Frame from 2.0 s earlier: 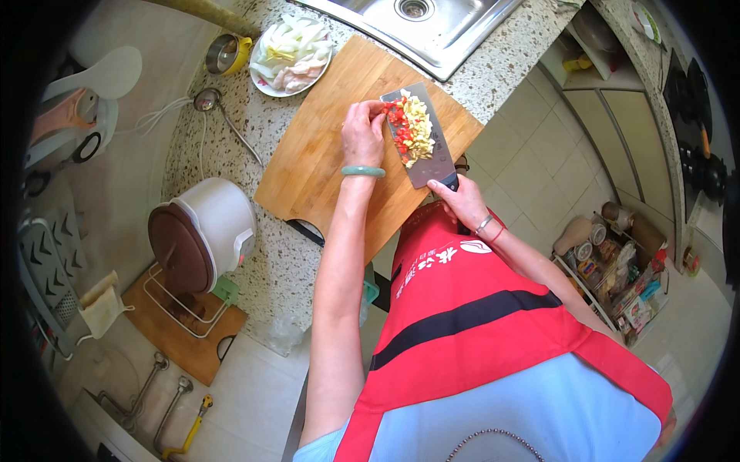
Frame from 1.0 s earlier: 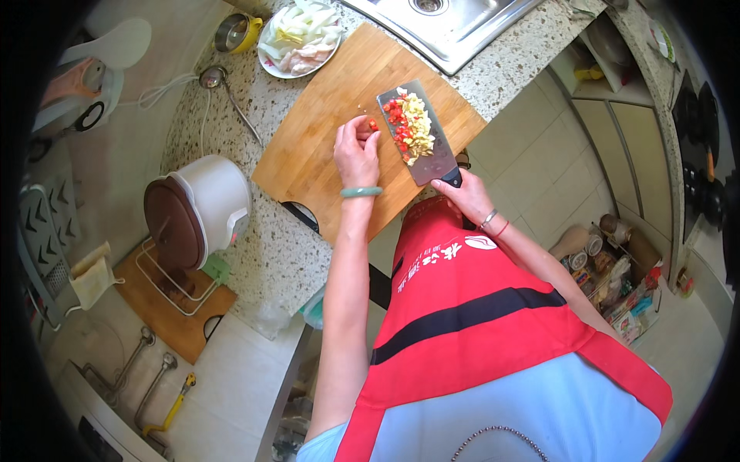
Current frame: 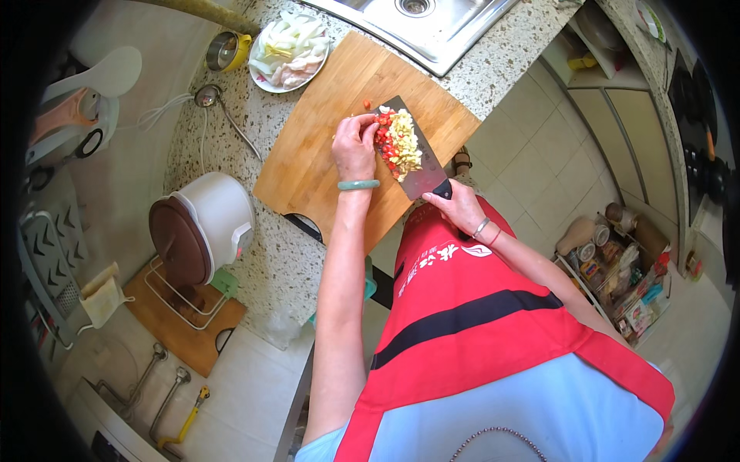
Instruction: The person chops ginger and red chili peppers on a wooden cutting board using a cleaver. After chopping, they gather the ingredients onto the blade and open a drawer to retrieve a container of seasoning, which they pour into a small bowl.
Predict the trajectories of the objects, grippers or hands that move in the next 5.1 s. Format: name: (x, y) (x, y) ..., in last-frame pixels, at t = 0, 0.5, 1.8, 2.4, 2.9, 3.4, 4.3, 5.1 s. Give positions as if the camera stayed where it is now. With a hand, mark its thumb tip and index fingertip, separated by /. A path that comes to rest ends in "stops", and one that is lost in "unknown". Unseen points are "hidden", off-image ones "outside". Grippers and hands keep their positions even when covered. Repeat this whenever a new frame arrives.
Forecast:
cleaver with black handle: (421, 173) (424, 170) (419, 168) (408, 166) (409, 166) (439, 159) (435, 156) (415, 163)
chopped red chili and ginger: (398, 140) (403, 137) (395, 136) (387, 132) (388, 133) (421, 123) (413, 122) (402, 126)
left hand: (373, 122)/(370, 117) (359, 109)/(364, 93) (362, 125)/(356, 122) (334, 134)/(333, 129) (329, 94)/(326, 78) (366, 100)/(367, 92) (387, 133)/(380, 125) (381, 125)/(378, 123)
right hand: (425, 195)/(437, 197) (429, 194)/(441, 199) (426, 189)/(438, 194) (418, 189)/(430, 192) (425, 198)/(438, 186) (453, 186)/(465, 175) (450, 182)/(462, 171) (430, 197)/(438, 185)

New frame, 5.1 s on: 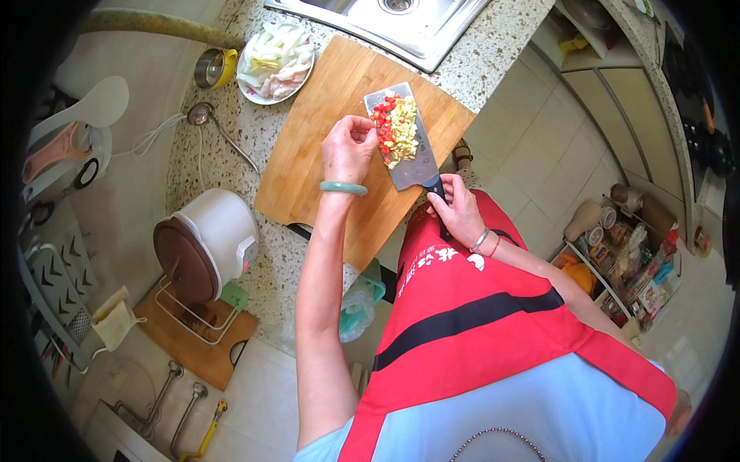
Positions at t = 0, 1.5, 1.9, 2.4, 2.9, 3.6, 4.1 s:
cleaver with black handle: (413, 163) (408, 165) (403, 167) (407, 165) (407, 165) (382, 166) (361, 164)
chopped red chili and ginger: (395, 127) (394, 128) (395, 130) (393, 129) (393, 129) (379, 127) (371, 136)
left hand: (374, 128)/(371, 126) (364, 134)/(361, 133) (381, 125)/(380, 117) (360, 143)/(354, 134) (364, 133)/(360, 131) (357, 149)/(356, 144) (351, 168)/(338, 151)
right hand: (430, 196)/(438, 183) (429, 200)/(437, 186) (419, 207)/(427, 191) (428, 208)/(436, 183) (426, 209)/(434, 186) (390, 214)/(392, 192) (383, 194)/(382, 177)

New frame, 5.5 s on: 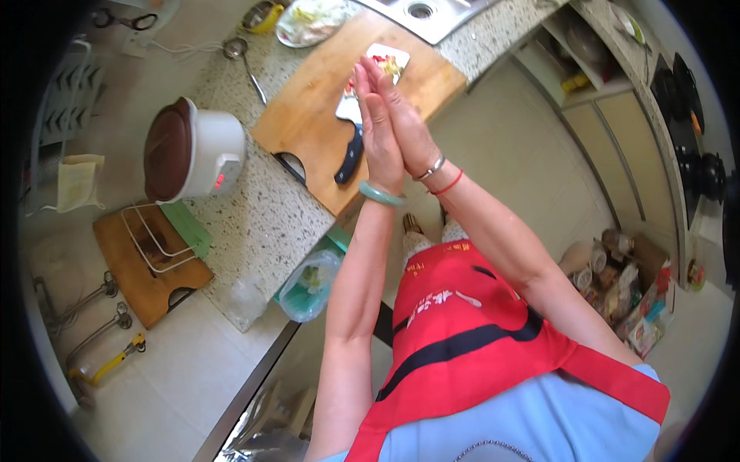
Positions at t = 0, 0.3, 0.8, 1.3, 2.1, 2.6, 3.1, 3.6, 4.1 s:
cabinet door with metal edge: hidden (383, 176) (382, 174) (406, 189) (460, 155) (478, 152) stops
left hand: (359, 96)/(347, 72) (394, 199)/(397, 193) (356, 216)/(357, 208) (360, 252)/(372, 244) (409, 163)/(412, 159) (389, 137)/(384, 132) (365, 143)/(356, 134) (356, 157)/(356, 148) (338, 162)/(353, 145)
right hand: (389, 75)/(373, 57) (421, 152)/(400, 159) (385, 160)/(357, 170) (420, 181)/(405, 193) (489, 201)/(495, 190) (464, 184)/(455, 172) (386, 125)/(377, 120) (329, 139)/(323, 119) (322, 125)/(318, 118)

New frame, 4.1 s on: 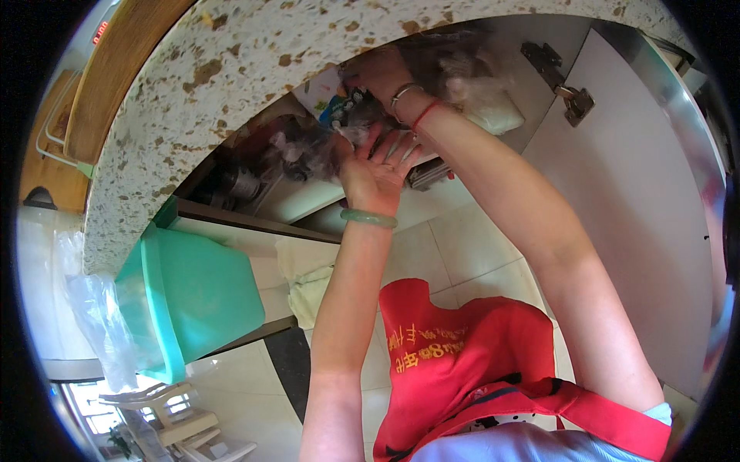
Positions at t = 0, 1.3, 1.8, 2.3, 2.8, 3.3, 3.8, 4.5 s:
cabinet door with metal edge: (636, 208) (636, 208) (636, 208) (607, 240) (404, 260) (367, 193) (444, 138) (444, 138)
white and green salt bag: (335, 95) (580, 280) (655, 400) hidden outside (200, 461) (141, 434) hidden
left hand: (332, 133)/(379, 126) (502, 227)/(556, 228) (666, 338)/(685, 330) (636, 452)/(667, 429) (239, 461)/outside (124, 331)/(139, 343) (77, 287)/(77, 294) unknown
right hand: (337, 65)/(339, 57) (665, 267)/(682, 221) unknown

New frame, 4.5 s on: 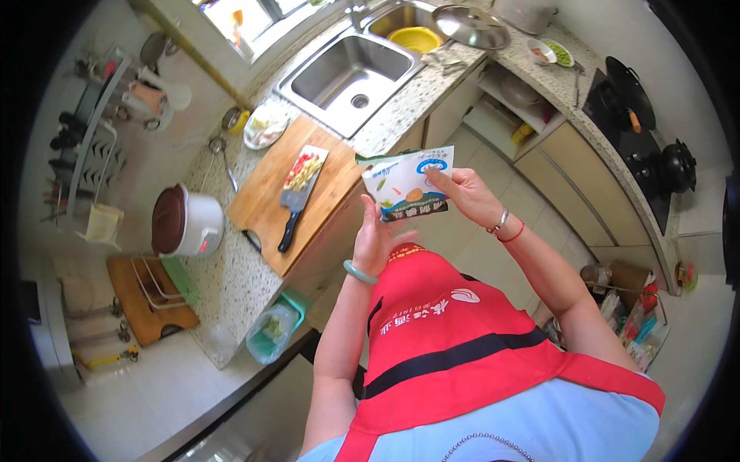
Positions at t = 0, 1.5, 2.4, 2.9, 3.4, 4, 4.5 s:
white and green salt bag: (409, 182) outside (440, 2) (439, 15) (393, 90) (363, 123) (351, 129)
seasoning jar with green flip lid: hidden outside outside outside (346, 75) (297, 126) (295, 129)
left hand: (365, 196)/(397, 190) outside outside/(430, 1) (415, 12)/(427, 17) (364, 98)/(376, 96) (341, 140)/(352, 134) (327, 145)/(341, 141)
right hand: (428, 172)/(416, 185) outside outside outside/(435, 5) (362, 75)/(367, 93) (312, 112)/(320, 125) (299, 90)/(293, 93)

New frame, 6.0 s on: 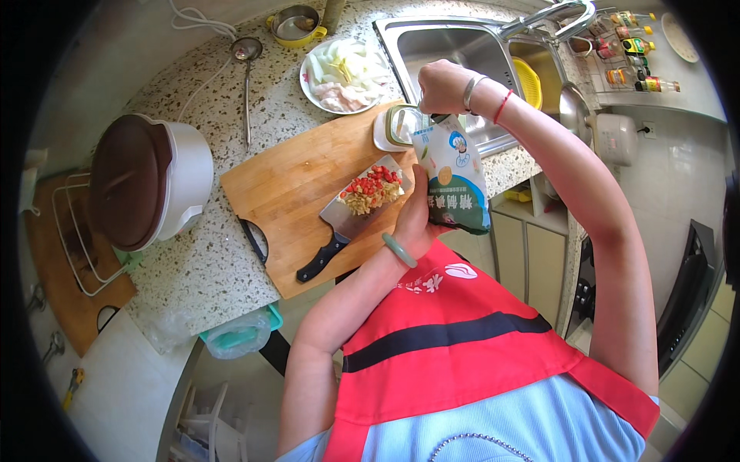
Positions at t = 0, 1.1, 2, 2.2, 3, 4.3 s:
white and green salt bag: (453, 173) (456, 166) (457, 160) (458, 158) (459, 149) (452, 131)
left hand: (414, 165)/(452, 171) (419, 162)/(459, 171) (426, 161)/(470, 170) (427, 160)/(473, 169) (427, 154)/(479, 161) (423, 141)/(474, 139)
right hand: (427, 105)/(436, 103) (417, 106)/(437, 109) (426, 99)/(428, 103) (417, 102)/(429, 101) (410, 101)/(419, 94) (419, 101)/(413, 89)

